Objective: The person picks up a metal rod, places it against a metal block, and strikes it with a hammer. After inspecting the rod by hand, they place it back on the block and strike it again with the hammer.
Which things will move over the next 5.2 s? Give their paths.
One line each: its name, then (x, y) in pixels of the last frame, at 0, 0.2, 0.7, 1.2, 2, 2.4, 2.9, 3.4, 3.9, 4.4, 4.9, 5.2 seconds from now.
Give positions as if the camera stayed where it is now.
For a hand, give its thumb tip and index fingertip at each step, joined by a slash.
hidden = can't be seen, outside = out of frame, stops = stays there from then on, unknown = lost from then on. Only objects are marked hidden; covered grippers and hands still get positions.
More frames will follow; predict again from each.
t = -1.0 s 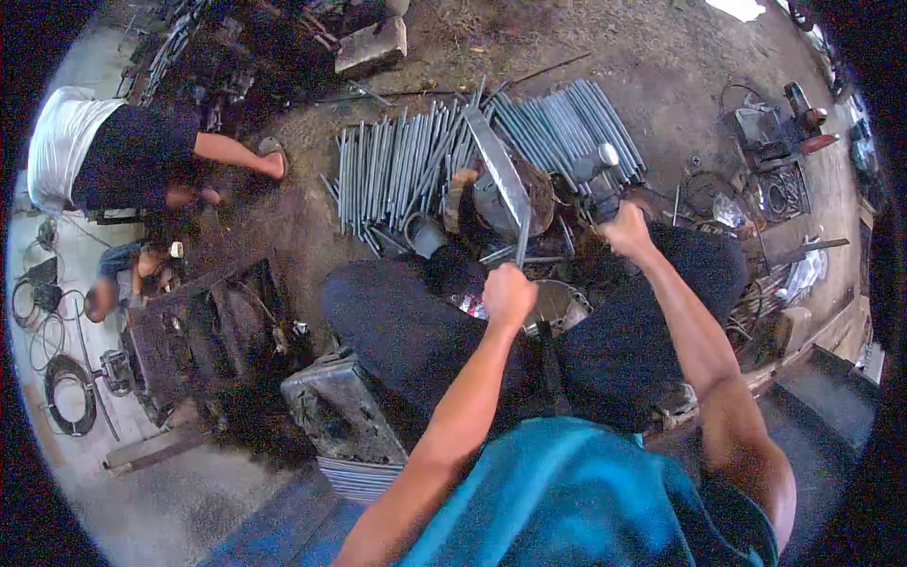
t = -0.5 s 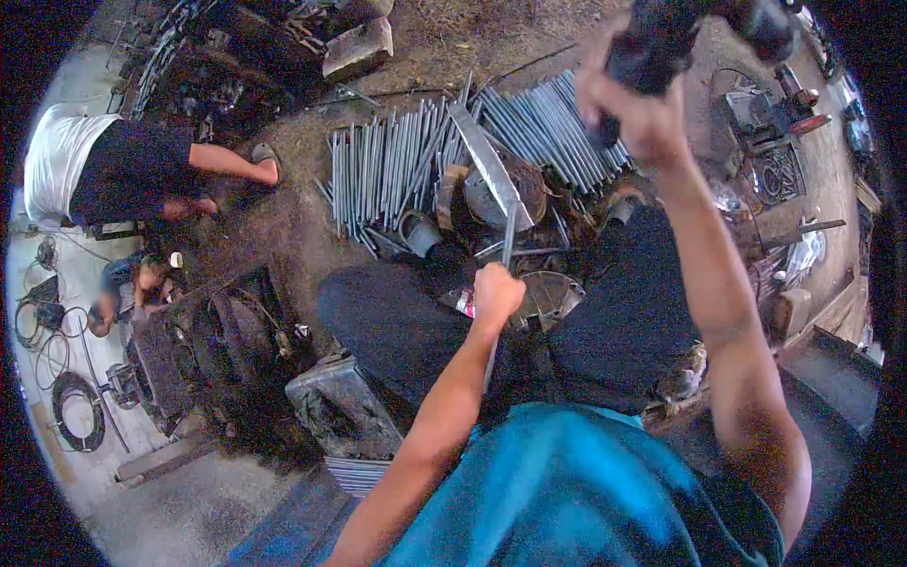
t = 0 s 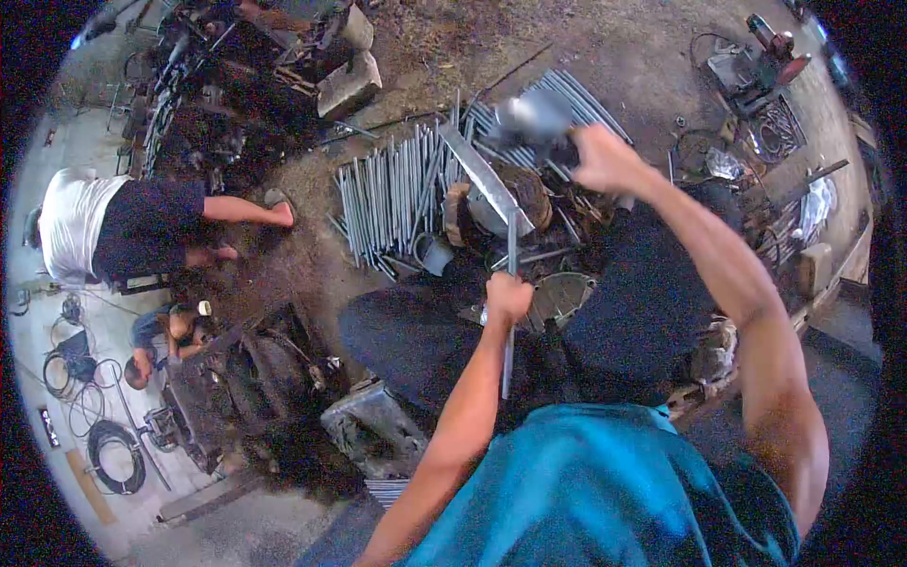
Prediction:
hammer with black handle: (553, 139) (538, 25) (559, 172) (547, 180) (550, 175) (552, 107) (547, 223) (566, 69) (552, 144) (543, 212) (588, 78) (548, 220)
left hand: (521, 288)/(516, 288) (519, 285)/(516, 288) (521, 285)/(517, 291) (523, 282)/(523, 287) (519, 265)/(507, 275) (518, 266)/(507, 276) (517, 274)/(507, 275) (518, 267)/(508, 278) stops
right hand: (581, 169)/(576, 149) (498, 75)/(500, 47) (589, 190)/(588, 173) (546, 203)/(545, 182) (542, 203)/(539, 170) (569, 152)/(580, 130) (560, 247)/(560, 226) (528, 35)/(513, 34) (577, 185)/(577, 167) (553, 239)/(556, 221) (523, 13)/(541, 10) (553, 242)/(551, 216)

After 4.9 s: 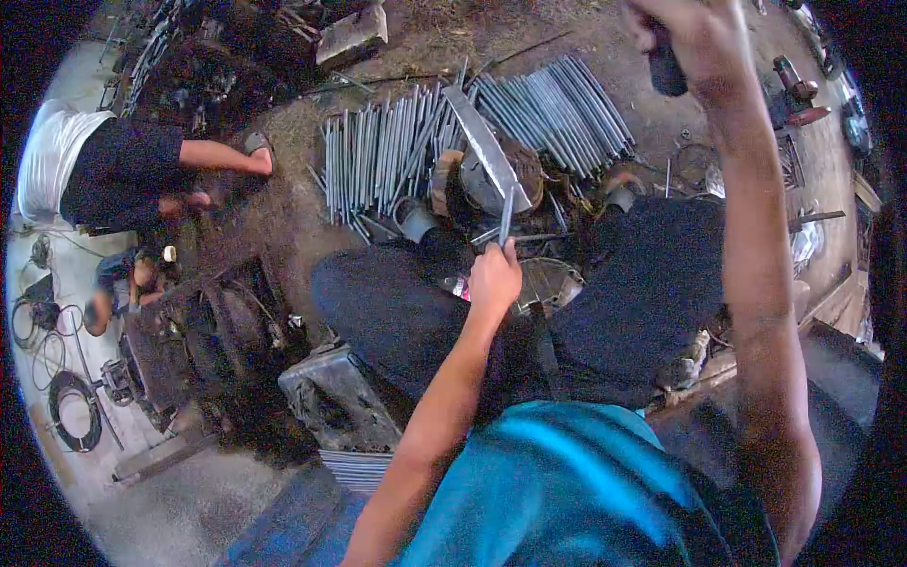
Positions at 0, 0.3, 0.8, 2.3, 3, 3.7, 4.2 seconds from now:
hammer with black handle: (665, 62) (550, 202) (682, 27) (650, 41) (609, 1) (608, 53) (518, 199)
left hand: (511, 241)/(499, 260) (509, 242)/(499, 262) (507, 237)/(498, 261) (509, 236)/(501, 256) (504, 235)/(498, 254) (502, 231)/(501, 247) (503, 224)/(503, 250)
right hand: outside (552, 225)/(554, 198) outside outside (563, 21)/(582, 20) (591, 104)/(603, 114) (531, 226)/(538, 206)

